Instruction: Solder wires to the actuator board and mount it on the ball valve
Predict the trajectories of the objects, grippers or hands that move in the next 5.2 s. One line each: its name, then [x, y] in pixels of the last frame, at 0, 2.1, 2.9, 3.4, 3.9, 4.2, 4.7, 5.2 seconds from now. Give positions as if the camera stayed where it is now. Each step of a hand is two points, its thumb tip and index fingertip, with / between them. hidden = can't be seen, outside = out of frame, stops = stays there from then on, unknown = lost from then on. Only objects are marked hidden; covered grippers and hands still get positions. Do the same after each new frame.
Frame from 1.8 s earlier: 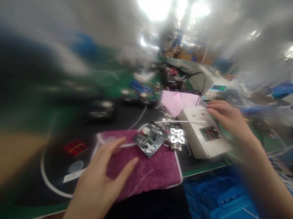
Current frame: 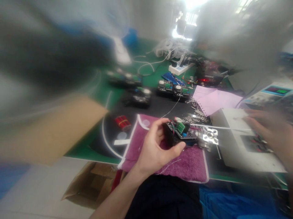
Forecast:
black-handled soldering iron: hidden [228, 68] [215, 99] [200, 133] [206, 134] [211, 136] [213, 131] [207, 132]
right hand: [248, 121]/[247, 117] [228, 66]/[225, 71] unknown

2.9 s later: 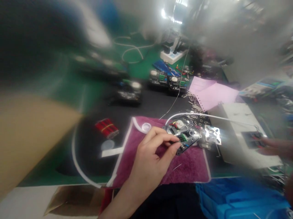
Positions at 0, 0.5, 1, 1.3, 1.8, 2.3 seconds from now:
black-handled soldering iron: [219, 95] [207, 138] [214, 139] [219, 140] [223, 136] [217, 138]
left hand: [176, 144]/[179, 142] [174, 147]/[175, 147] [171, 153]/[182, 150] [175, 146]/[181, 143] [176, 145]/[184, 141] [176, 147]/[179, 142]

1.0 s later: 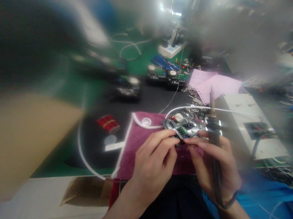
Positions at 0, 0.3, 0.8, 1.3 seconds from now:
black-handled soldering iron: [214, 130] [219, 131] [223, 127] [216, 128]
left hand: [171, 146]/[181, 142] [175, 138]/[180, 136] [176, 138]/[183, 134] [176, 140]/[179, 134]
right hand: [195, 151]/[199, 147] [197, 152]/[204, 148] [199, 149]/[207, 146] [195, 149]/[198, 146]

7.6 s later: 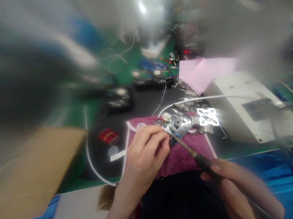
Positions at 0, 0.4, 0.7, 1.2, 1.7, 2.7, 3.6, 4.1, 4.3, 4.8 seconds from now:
black-handled soldering iron: [203, 162] [210, 165] [210, 149] [211, 121] [200, 122] [198, 122] [239, 139] [248, 165] [253, 177] [255, 195]
short piece of thin solder wire: hidden hidden hidden [175, 165] [175, 165] [175, 165] [178, 161] [139, 159] [138, 162] [135, 169]
left hand: [164, 139]/[169, 136] [164, 139]/[169, 136] [165, 139]/[170, 137] [164, 140]/[169, 137] [163, 141]/[168, 136] [164, 145]/[167, 143] [178, 164]/[178, 159] [175, 163]/[177, 164] [178, 164]/[180, 167] [176, 172]/[180, 178]
right hand: [220, 177]/[213, 169] [227, 184]/[221, 173] unknown

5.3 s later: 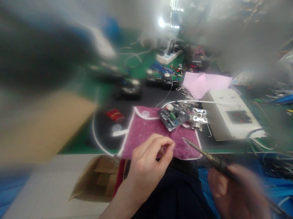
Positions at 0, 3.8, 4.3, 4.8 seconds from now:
black-handled soldering iron: [220, 165] [200, 126] [199, 125] [198, 123]
short piece of thin solder wire: [141, 133] [171, 108] stops
left hand: [170, 146]/[173, 147] [166, 110]/[169, 108] stops
right hand: [258, 190]/[233, 170] [211, 143]/[209, 130] unknown

